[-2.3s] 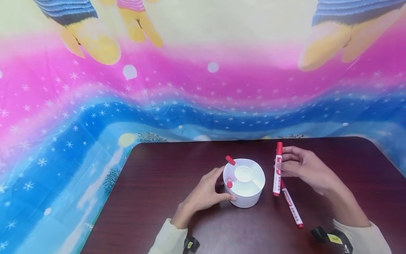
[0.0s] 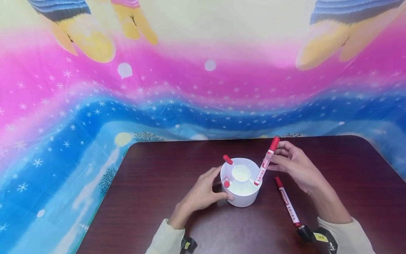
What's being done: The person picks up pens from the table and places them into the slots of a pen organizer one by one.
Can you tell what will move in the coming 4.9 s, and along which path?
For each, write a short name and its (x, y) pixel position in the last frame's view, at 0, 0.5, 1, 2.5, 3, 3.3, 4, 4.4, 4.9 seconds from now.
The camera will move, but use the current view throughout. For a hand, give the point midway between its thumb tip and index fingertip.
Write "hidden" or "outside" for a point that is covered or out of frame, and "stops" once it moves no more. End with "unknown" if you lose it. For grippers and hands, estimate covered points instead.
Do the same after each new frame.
red and white marker: (266, 162) (265, 162) (265, 162) (262, 163) (260, 164) (244, 194) stops
right hand: (270, 153) (270, 154) (270, 156) (265, 156) (263, 158) (263, 157) (277, 157) (286, 165) (291, 175)

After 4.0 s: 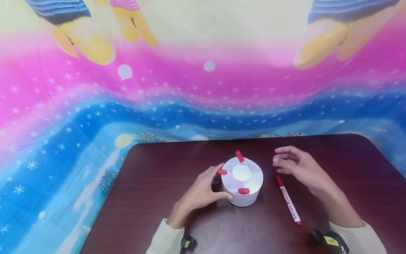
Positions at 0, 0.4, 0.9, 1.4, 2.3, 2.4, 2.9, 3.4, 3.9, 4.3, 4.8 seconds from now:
red and white marker: (288, 200) (288, 200) (288, 200) (288, 200) (289, 201) (289, 201) (282, 193) (278, 179) (274, 171) (269, 164) (268, 160)
right hand: (277, 156) (286, 164) (291, 174) (292, 185) (284, 190) (284, 190) (279, 182) (277, 169) (275, 159) (273, 152) (272, 152)

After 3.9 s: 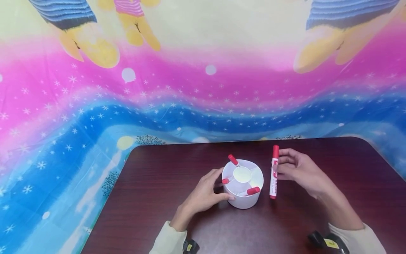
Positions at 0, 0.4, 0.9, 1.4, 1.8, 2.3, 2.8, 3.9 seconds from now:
red and white marker: (274, 172) (270, 165) (268, 162) (266, 163) (264, 165) (262, 168) (261, 169) (256, 176)
right hand: (276, 161) (273, 154) (272, 153) (270, 156) (269, 156) (267, 159) (265, 162) (268, 157)

